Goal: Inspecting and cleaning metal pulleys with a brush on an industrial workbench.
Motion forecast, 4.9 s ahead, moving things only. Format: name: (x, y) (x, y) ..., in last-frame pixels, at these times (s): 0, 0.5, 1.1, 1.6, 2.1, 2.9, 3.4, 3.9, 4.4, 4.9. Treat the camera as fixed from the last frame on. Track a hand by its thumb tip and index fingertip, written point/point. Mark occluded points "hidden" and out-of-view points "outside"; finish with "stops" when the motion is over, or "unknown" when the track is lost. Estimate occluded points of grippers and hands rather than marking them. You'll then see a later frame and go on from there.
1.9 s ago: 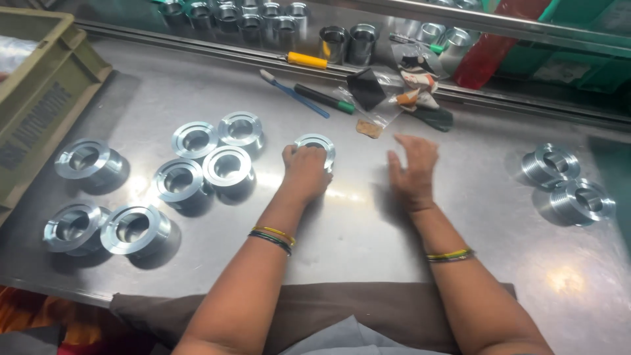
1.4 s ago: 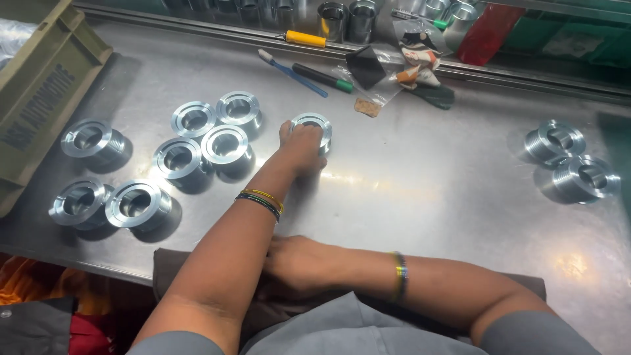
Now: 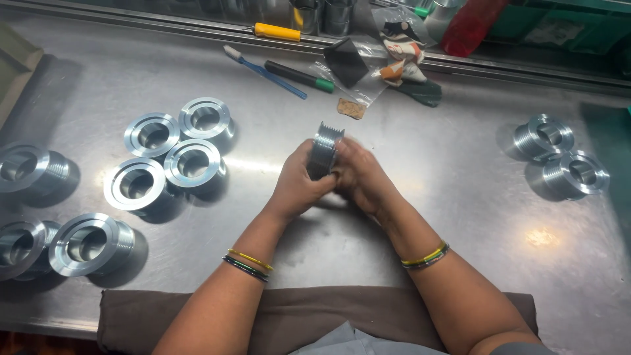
grooved metal pulley: (325, 150) (324, 155) (315, 157) (320, 162) (300, 171) (305, 156) (289, 167) (425, 128) (437, 112) (437, 112)
grooved metal pulley: (206, 121) (206, 121) (206, 121) (206, 121) (206, 121) (206, 121) (206, 121) (204, 124) (253, 128) (291, 136)
left hand: (339, 176)/(336, 150) (328, 180)/(329, 151) (329, 179)/(328, 151) (327, 182)/(326, 151) (325, 182)/(322, 160) (283, 126)/(312, 134) (262, 127)/(323, 125) (271, 140)/(227, 111) (289, 137)/(276, 135) (311, 158)/(301, 138)
right hand: (348, 134)/(325, 143) (352, 132)/(321, 149) (330, 163)/(332, 128) (351, 138)/(322, 151) (317, 172)/(323, 135) (323, 178)/(334, 122) (306, 188)/(294, 158) (424, 149)/(433, 129) (321, 112)/(319, 108) (320, 113)/(300, 138)

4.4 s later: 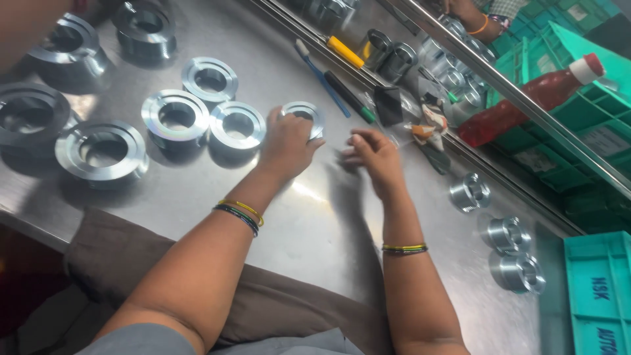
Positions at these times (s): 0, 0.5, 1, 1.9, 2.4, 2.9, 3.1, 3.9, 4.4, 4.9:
grooved metal pulley: (301, 122) (340, 146) (334, 147) (339, 139) (345, 143) (334, 147) (334, 146) (318, 154) (332, 167) (452, 234)
grooved metal pulley: (238, 129) (238, 129) (238, 129) (238, 129) (238, 129) (238, 129) (238, 129) (238, 129) (238, 129) (289, 133)
left hand: (318, 146)/(306, 139) (335, 175)/(335, 153) (330, 146)/(340, 149) (305, 114)/(342, 143) (314, 117)/(346, 144) (310, 115)/(342, 149) (290, 112)/(337, 136) (292, 112)/(334, 132) (302, 118)/(343, 146) (300, 159)/(286, 145)
right hand: (357, 139)/(354, 135) (359, 139)/(326, 152) (343, 150)/(330, 143) (335, 153)/(343, 125) (353, 140)/(349, 124) (349, 141)/(351, 123) (372, 138)/(352, 140) (335, 187)/(338, 150) (329, 201)/(339, 171) (453, 227)/(462, 223)

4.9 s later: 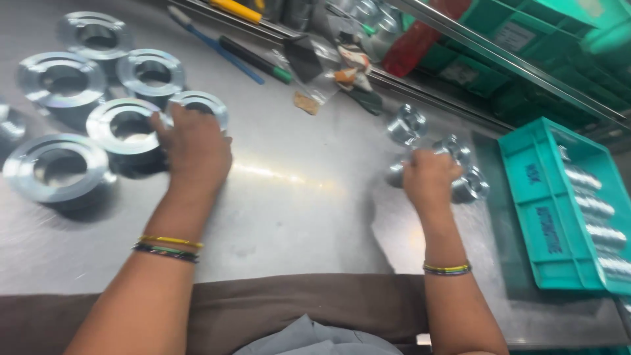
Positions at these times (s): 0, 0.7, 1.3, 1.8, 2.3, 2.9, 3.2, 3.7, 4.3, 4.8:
grooved metal pulley: (402, 173) (413, 166) stops
grooved metal pulley: (197, 114) (274, 133) (273, 134) (273, 132) (277, 131) (255, 126) (269, 139) (236, 132) (251, 144) (386, 150)
grooved metal pulley: (151, 75) (151, 75) (151, 75) (151, 75) (151, 75) (151, 75) (151, 75) (151, 75) (151, 75) (165, 78)
left hand: (229, 139)/(208, 129) (279, 159)/(274, 133) (280, 163)/(278, 140) (278, 162)/(276, 133) (280, 161)/(277, 131) (219, 108)/(244, 112) (247, 108)/(273, 121) (204, 111)/(242, 110) (213, 102)/(264, 121) (229, 135)/(195, 98)
right hand: (404, 164)/(412, 158) (298, 127)/(269, 138) (294, 131)/(283, 118) (296, 127)/(279, 119) (302, 121)/(280, 117) (289, 136)/(274, 134) (283, 129)/(276, 126) (259, 164)/(258, 116) (256, 175)/(259, 147) (368, 137)/(379, 135)

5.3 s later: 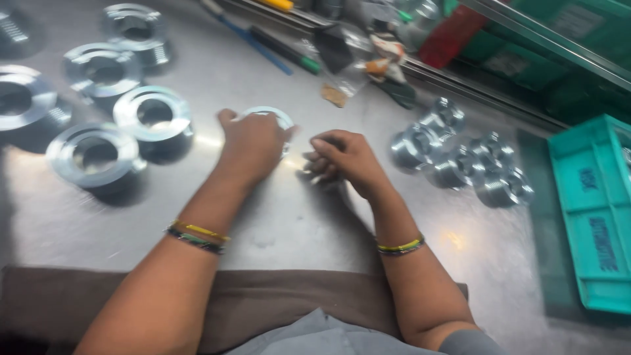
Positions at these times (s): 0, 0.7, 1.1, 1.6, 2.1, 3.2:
grooved metal pulley: (264, 128) (289, 120) (298, 124) (302, 132) (304, 128) (296, 127)
left hand: (293, 130)/(278, 139) (304, 145)/(302, 119) (317, 154)/(312, 127) (310, 158)/(310, 128) (312, 158)/(313, 129) (275, 108)/(292, 115)
right hand: (317, 145)/(313, 145) (336, 115)/(288, 138) (323, 125)/(316, 103) (336, 115)/(308, 119) (328, 121)/(315, 109) (301, 149)/(309, 109)

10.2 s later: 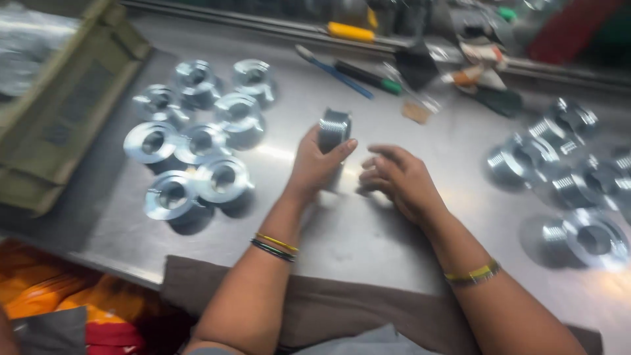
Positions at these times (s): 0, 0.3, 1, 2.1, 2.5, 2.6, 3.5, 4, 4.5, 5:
grooved metal pulley: (334, 132) (375, 145) (409, 155) (377, 154) (373, 152) (372, 153) (350, 139) (348, 146) (361, 166) (514, 217)
left hand: (350, 142)/(345, 132) (373, 171)/(374, 149) (391, 182)/(394, 156) (376, 179)/(381, 147) (378, 180)/(379, 150) (377, 180)/(379, 149) (335, 126)/(349, 129) (336, 122)/(355, 128) (327, 118)/(389, 137) (386, 137)/(393, 137)
right hand: (380, 160)/(370, 153) (411, 140)/(362, 161) (387, 173)/(404, 130) (411, 133)/(375, 143) (389, 151)/(383, 132) (392, 149)/(386, 127) (391, 145)/(373, 145) (361, 169)/(379, 119) (364, 197)/(360, 162) (492, 239)/(505, 224)

